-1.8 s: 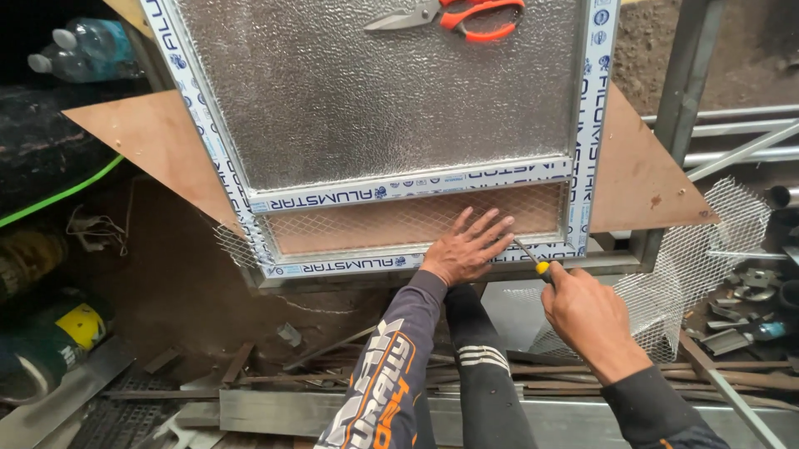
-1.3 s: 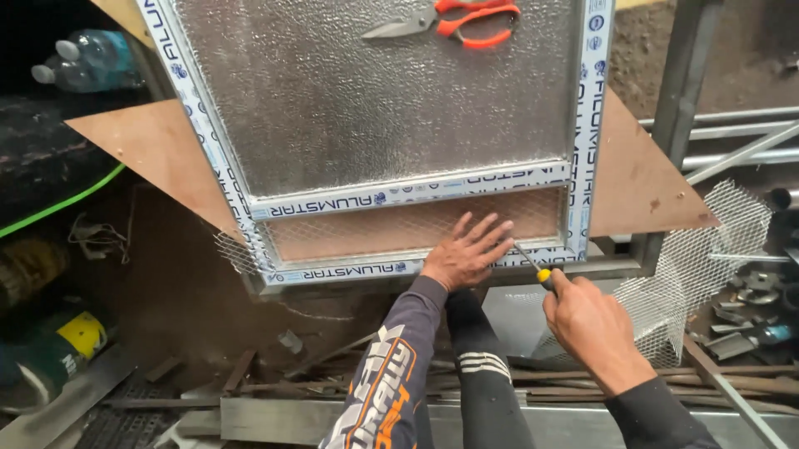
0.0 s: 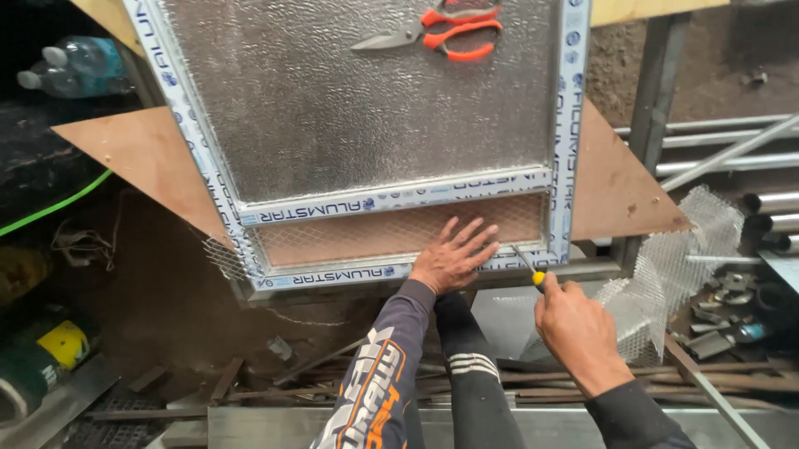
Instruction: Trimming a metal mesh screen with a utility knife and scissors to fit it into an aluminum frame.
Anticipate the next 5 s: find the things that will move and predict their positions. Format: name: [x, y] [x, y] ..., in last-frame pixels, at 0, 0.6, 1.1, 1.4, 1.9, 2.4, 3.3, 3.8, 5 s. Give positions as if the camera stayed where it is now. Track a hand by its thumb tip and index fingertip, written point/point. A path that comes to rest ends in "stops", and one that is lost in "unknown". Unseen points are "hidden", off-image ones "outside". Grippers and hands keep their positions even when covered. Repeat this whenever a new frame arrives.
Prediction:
yellow and black screwdriver: [538, 278] [541, 279] [555, 279] [553, 275] [549, 272] [552, 273] [580, 175] [572, 174] [578, 230]
left hand: [473, 273]/[497, 244] [472, 274]/[499, 246] [475, 276]/[499, 245] [475, 276]/[498, 244] [474, 275]/[498, 243] [472, 273]/[497, 246] [513, 269]/[521, 219] [510, 268]/[522, 221] [578, 236]/[530, 222]
right hand: [542, 298]/[550, 283] [546, 302]/[553, 289] [560, 299]/[565, 290] [559, 292]/[564, 290] [554, 291]/[560, 289] [555, 292]/[562, 286] [539, 201]/[586, 179] [543, 202]/[580, 177] [620, 252]/[581, 224]

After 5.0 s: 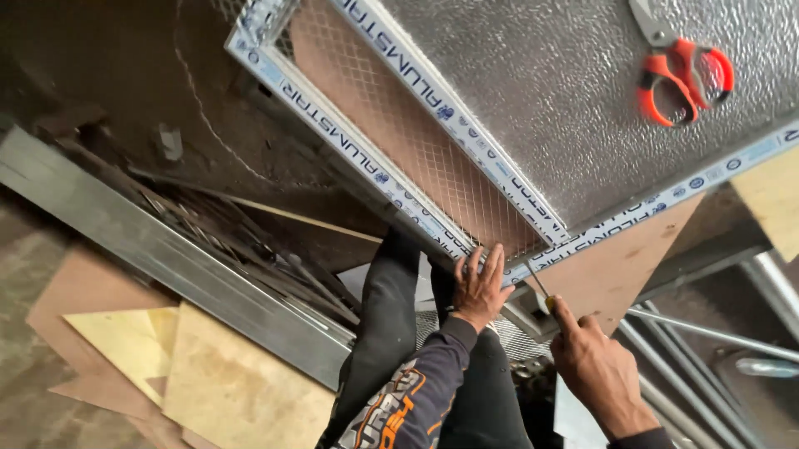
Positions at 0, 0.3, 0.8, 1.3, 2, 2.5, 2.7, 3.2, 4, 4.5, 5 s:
yellow and black screwdriver: [551, 301] [539, 299] [533, 295] [525, 288] [520, 288] [531, 287] [535, 286] [540, 284] [542, 284] [542, 278] [555, 283]
left hand: [512, 286]/[503, 251] [514, 283]/[505, 246] [512, 284]/[508, 248] [505, 278]/[506, 253] [504, 278]/[506, 251] [511, 286]/[507, 251] [507, 280]/[506, 253] [508, 282]/[508, 252] [509, 283]/[507, 249] [515, 288]/[508, 249] [526, 287]/[538, 239]
right hand: [563, 339]/[555, 298] [550, 326]/[547, 302] [548, 319]/[536, 294] [541, 314]/[531, 283] [529, 309]/[522, 284] [547, 310]/[536, 284] [546, 305]/[539, 279] [556, 308]/[545, 280] [554, 310]/[547, 278] [557, 304]/[546, 270] [570, 311]/[563, 279]

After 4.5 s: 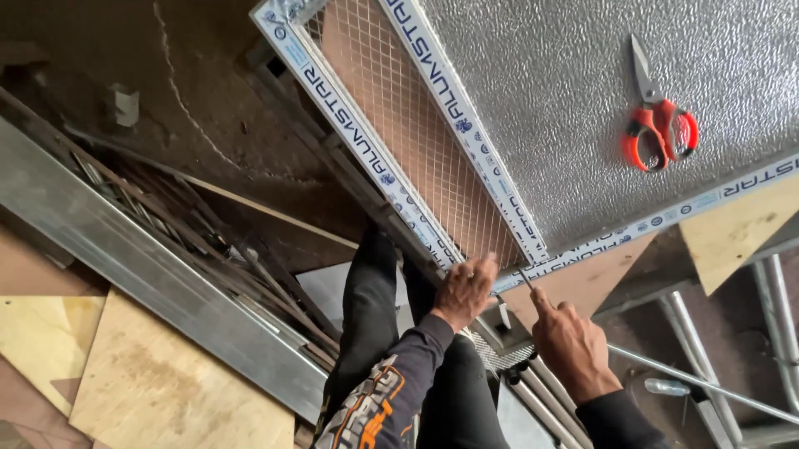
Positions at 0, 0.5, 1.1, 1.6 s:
left hand: [494, 301]/[496, 263] [503, 301]/[522, 257] stops
right hand: [548, 317]/[537, 285] [562, 323]/[555, 294] [550, 311]/[547, 282] [555, 319]/[554, 288]

